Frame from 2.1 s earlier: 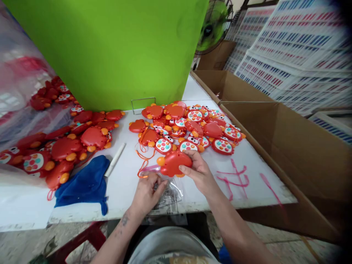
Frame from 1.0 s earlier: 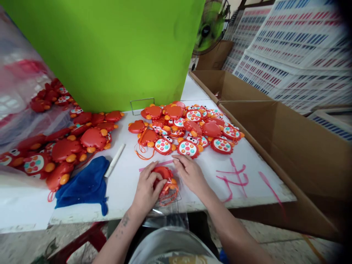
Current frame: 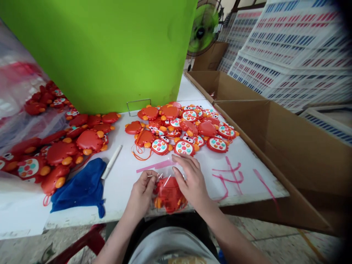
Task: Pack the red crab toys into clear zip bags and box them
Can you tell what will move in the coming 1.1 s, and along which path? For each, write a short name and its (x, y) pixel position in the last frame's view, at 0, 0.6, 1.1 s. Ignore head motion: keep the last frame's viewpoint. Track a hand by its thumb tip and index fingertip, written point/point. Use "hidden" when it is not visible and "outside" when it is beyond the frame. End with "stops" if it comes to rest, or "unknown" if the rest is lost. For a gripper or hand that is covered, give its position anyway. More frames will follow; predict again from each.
pink peel-off strip: hidden (178, 165) (212, 164)
left hand: (157, 177)/(158, 176) (161, 181)/(164, 172) (157, 174)/(155, 168)
right hand: (176, 169)/(171, 157) (181, 162)/(176, 155) (233, 161)/(228, 149)

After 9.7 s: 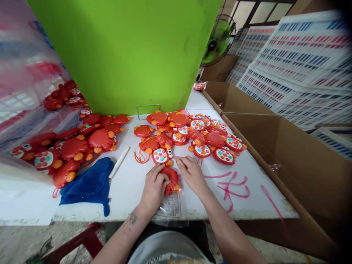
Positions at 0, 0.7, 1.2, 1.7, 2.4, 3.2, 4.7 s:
red crab toy: (171, 180) (173, 201) (176, 200) (180, 201) (176, 196) (175, 194) (175, 192)
clear plastic bag: (170, 199) (173, 197) (176, 196) (181, 202) (177, 194) (174, 194) (174, 190)
pink peel-off strip: hidden (171, 171) (173, 170) (173, 171) (174, 172) (215, 175) (222, 175)
left hand: (166, 180)/(168, 181) (163, 176)/(160, 168) (166, 181)/(168, 182) (175, 182)/(181, 175) (167, 177)/(172, 174) (162, 174)/(163, 172) (154, 171)/(150, 184)
right hand: (176, 163)/(171, 159) (185, 171)/(182, 162) (190, 173)/(188, 162) (176, 175)/(167, 165) (176, 177)/(179, 172) (233, 170)/(232, 170) (190, 172)/(191, 180)

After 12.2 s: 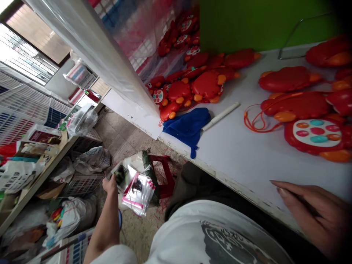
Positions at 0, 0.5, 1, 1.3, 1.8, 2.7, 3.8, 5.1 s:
red crab toy: (316, 136) (316, 136) (316, 136) (316, 136) (339, 123) outside (343, 185) (349, 206)
stack of clear plastic bags: (121, 176) (172, 134) outside outside outside stops
clear plastic bag: hidden hidden hidden hidden hidden (317, 192) (334, 207) outside
left hand: (113, 173)/(111, 176) (149, 134)/(144, 129) (269, 161)/(256, 150) (312, 207)/outside (297, 166)/(302, 165) (323, 179)/outside (332, 176)/(334, 179) (347, 160)/(329, 137)

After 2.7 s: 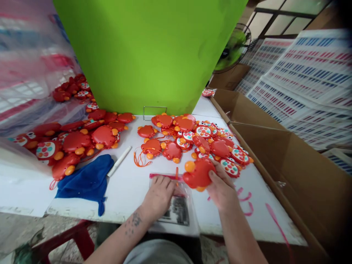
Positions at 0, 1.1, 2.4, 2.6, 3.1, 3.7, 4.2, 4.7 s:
red crab toy: (199, 175) (175, 192) (177, 206) (176, 205) (179, 210) (178, 205) stops
clear plastic bag: (173, 201) (176, 208) (177, 203) (177, 205) (178, 208) (178, 204) stops
pink peel-off strip: hidden hidden (175, 178) (176, 181) (199, 184) (219, 188) (209, 184) (211, 186)
left hand: (172, 191)/(178, 182) (171, 189)/(171, 191) (168, 181)/(162, 170) (168, 182)/(167, 181) (175, 184)/(182, 183) (170, 180)/(171, 180) stops
right hand: (209, 170)/(205, 161) (188, 180)/(186, 170) (196, 180)/(196, 172) (198, 181)/(198, 172) (178, 180)/(169, 166) (243, 190)/(239, 186) (210, 182)/(207, 184) (216, 183)/(212, 179)

